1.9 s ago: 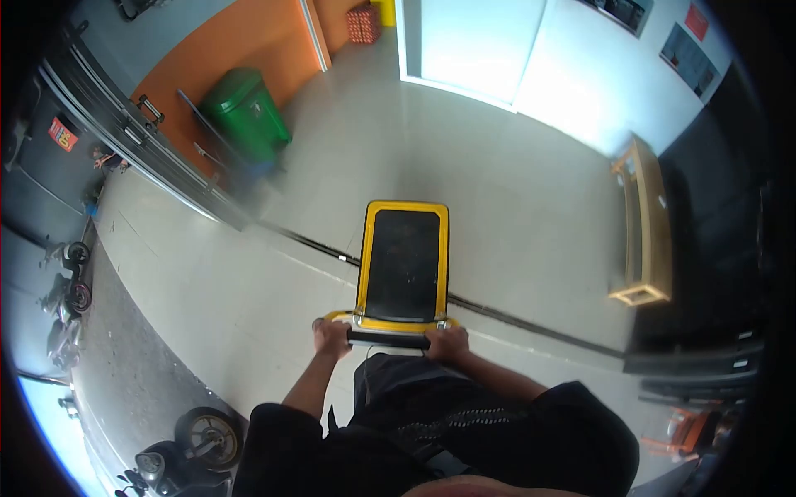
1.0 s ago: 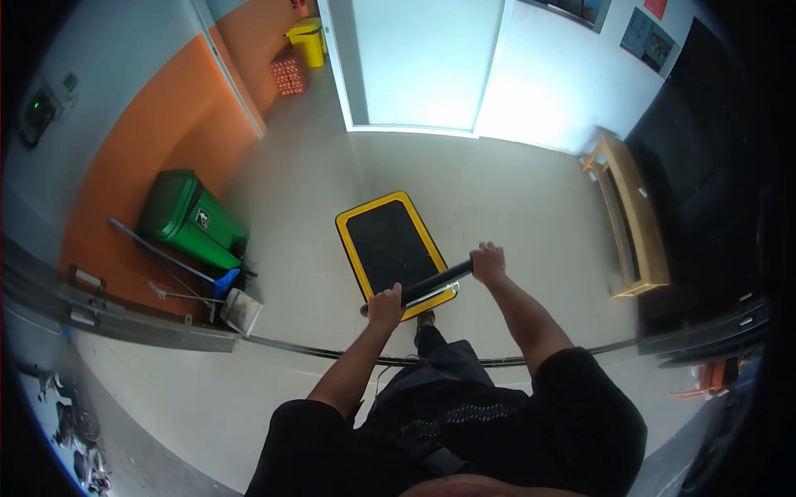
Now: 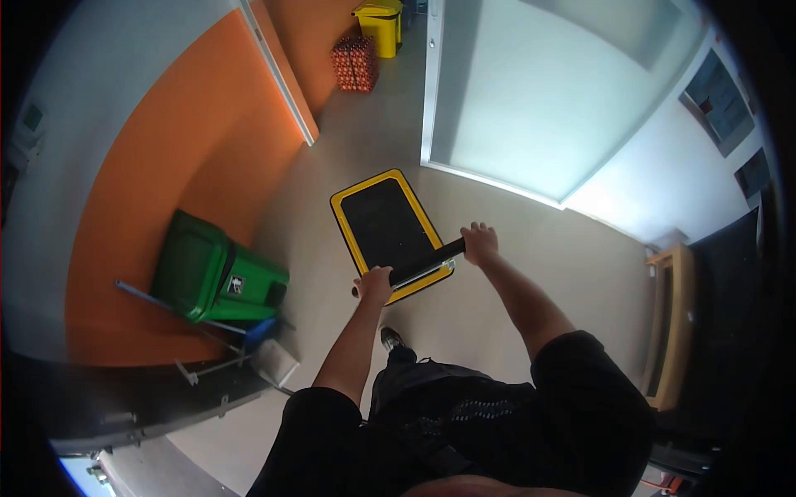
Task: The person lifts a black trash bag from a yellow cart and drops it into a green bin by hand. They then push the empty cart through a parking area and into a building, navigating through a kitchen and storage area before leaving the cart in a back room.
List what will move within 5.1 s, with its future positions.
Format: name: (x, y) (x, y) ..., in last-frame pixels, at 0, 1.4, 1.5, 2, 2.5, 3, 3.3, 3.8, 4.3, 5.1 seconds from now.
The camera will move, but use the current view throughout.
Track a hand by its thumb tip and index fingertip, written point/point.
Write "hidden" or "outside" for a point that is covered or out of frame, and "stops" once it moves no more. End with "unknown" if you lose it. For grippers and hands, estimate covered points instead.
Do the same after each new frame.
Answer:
yellow and black platform cart: (391, 235) (336, 70) (341, 62) (375, 34) (405, 13) (428, 2) (438, 2) (440, 4) (443, 7) (443, 0)
left hand: (395, 283)/(390, 266) (296, 85)/(298, 85) (305, 73)/(307, 72) (341, 42)/(344, 41) (385, 17)/(387, 16) (414, 5)/outside (387, 18)/(380, 20) (375, 10)/(377, 21) (374, 14)/(380, 22) outside/(369, 2)
right hand: (467, 245)/(465, 236) (331, 98)/(337, 102) (335, 86)/(340, 90) (368, 48)/(378, 53) (408, 25)/(415, 27) (432, 14)/(437, 13) (444, 8)/(448, 9) (454, 3)/(457, 4) stops

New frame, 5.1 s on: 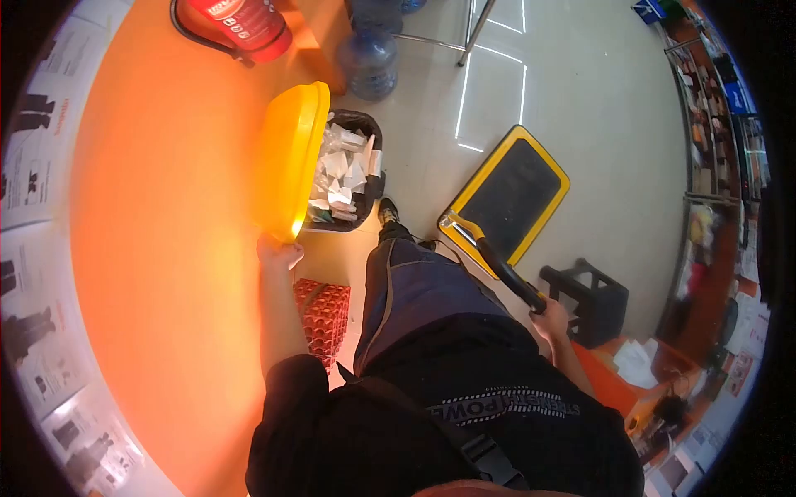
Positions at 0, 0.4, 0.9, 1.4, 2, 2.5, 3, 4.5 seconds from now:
yellow and black platform cart: (507, 203) (510, 211) (520, 205) (508, 178) (496, 183) (500, 183) (524, 197) (636, 97)
yellow trash bin lid: (291, 162) (243, 157) (246, 150) stops
pile of crumpled paper trash: (343, 171) (343, 171) (343, 171) (342, 154) (332, 185) (332, 177) (339, 170) hidden
left hand: (265, 230)/(278, 225) (215, 235)/(225, 222) (230, 217)/(243, 212) (353, 175)/(337, 158) (360, 186)/(351, 185) (362, 184)/(351, 178) (362, 213)/(348, 218) (595, 83)/(590, 72)
right hand: (533, 312)/(537, 300) (535, 310)/(538, 299) (540, 308)/(543, 299) (538, 312)/(543, 308) (546, 317)/(551, 319) (546, 331)/(550, 322) (544, 315)/(547, 311) (640, 135)/(645, 122)

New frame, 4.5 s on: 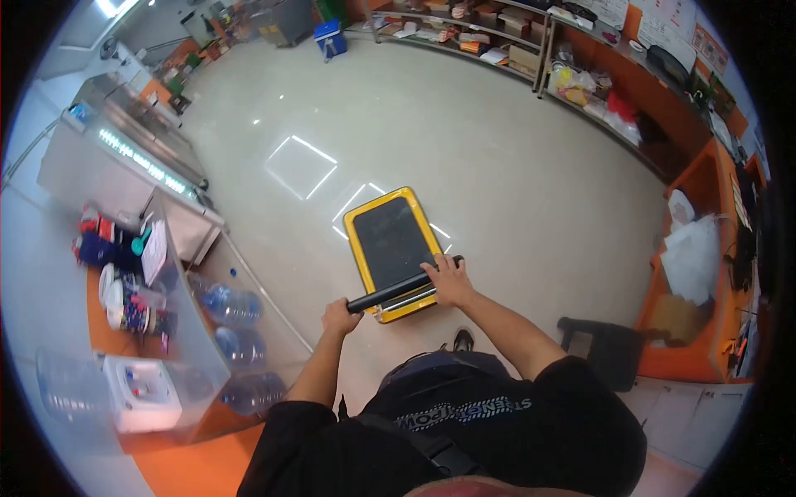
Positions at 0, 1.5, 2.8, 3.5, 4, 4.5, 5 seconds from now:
yellow and black platform cart: (394, 252) (317, 83) (253, 77) (236, 64) (220, 68) (213, 68) (208, 68)
left hand: (361, 313)/(348, 305) (320, 102)/(316, 106) (257, 76)/(257, 78) (235, 73)/(232, 76) (220, 73)/(215, 78) (208, 76)/(204, 80) (202, 77)/(200, 80)
right hand: (439, 284)/(427, 261) (354, 74)/(345, 67) (284, 57)/(276, 55) (250, 57)/(246, 57) (228, 62)/(229, 62) (218, 65)/(220, 64) (212, 65)/(213, 64)

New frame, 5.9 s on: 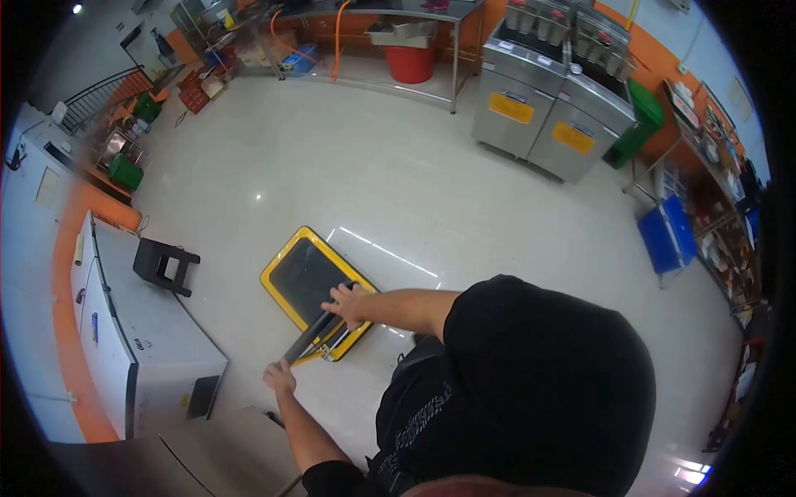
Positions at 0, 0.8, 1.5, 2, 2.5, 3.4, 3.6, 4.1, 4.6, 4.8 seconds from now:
yellow and black platform cart: (316, 290) (222, 195) (187, 167) (168, 151) (157, 138) (145, 130) (143, 127) (138, 127) (134, 121) (135, 118)
left hand: (284, 359)/(274, 364) (203, 239)/(196, 247) (185, 191)/(180, 198) (163, 171)/(158, 176) (154, 154)/(147, 160) (144, 145)/(139, 147) (141, 142)/(135, 142) (142, 134)/(136, 133) (131, 132)/(128, 132) (131, 129)/(129, 129)
right hand: (353, 328)/(323, 305) (237, 207)/(229, 191) (209, 159)/(203, 152) (180, 144)/(181, 138) (168, 133)/(168, 128) (154, 123)/(154, 119) (152, 121)/(151, 118) (150, 114)/(149, 111) (141, 116)/(141, 115) (142, 112)/(141, 112)

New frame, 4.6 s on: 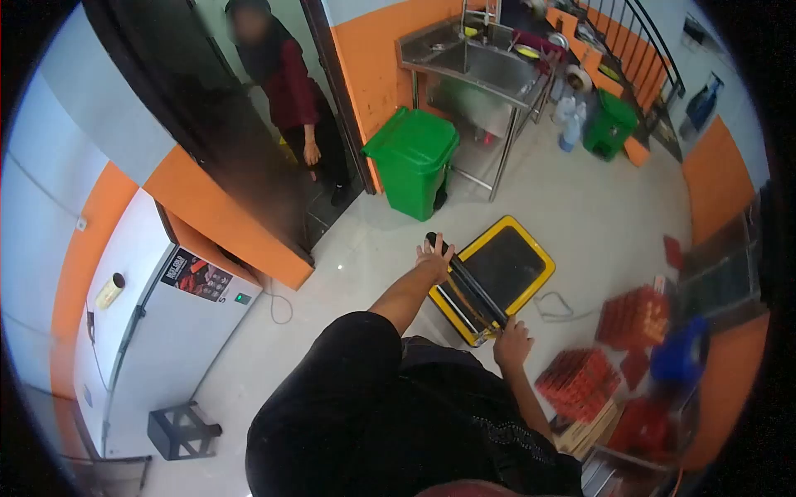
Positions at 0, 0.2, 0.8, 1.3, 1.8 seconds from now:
yellow and black platform cart: (493, 277) (524, 249) (594, 190) (623, 168) (643, 159)
left hand: (441, 280)/(454, 245) (471, 249)/(482, 222) (550, 193)/(551, 167) (593, 157)/(595, 144) (622, 158)/(626, 151)
right hand: (501, 332)/(513, 317) (535, 303)/(540, 285) (591, 224)/(596, 224) (622, 194)/(622, 195) (649, 185)/(650, 186)

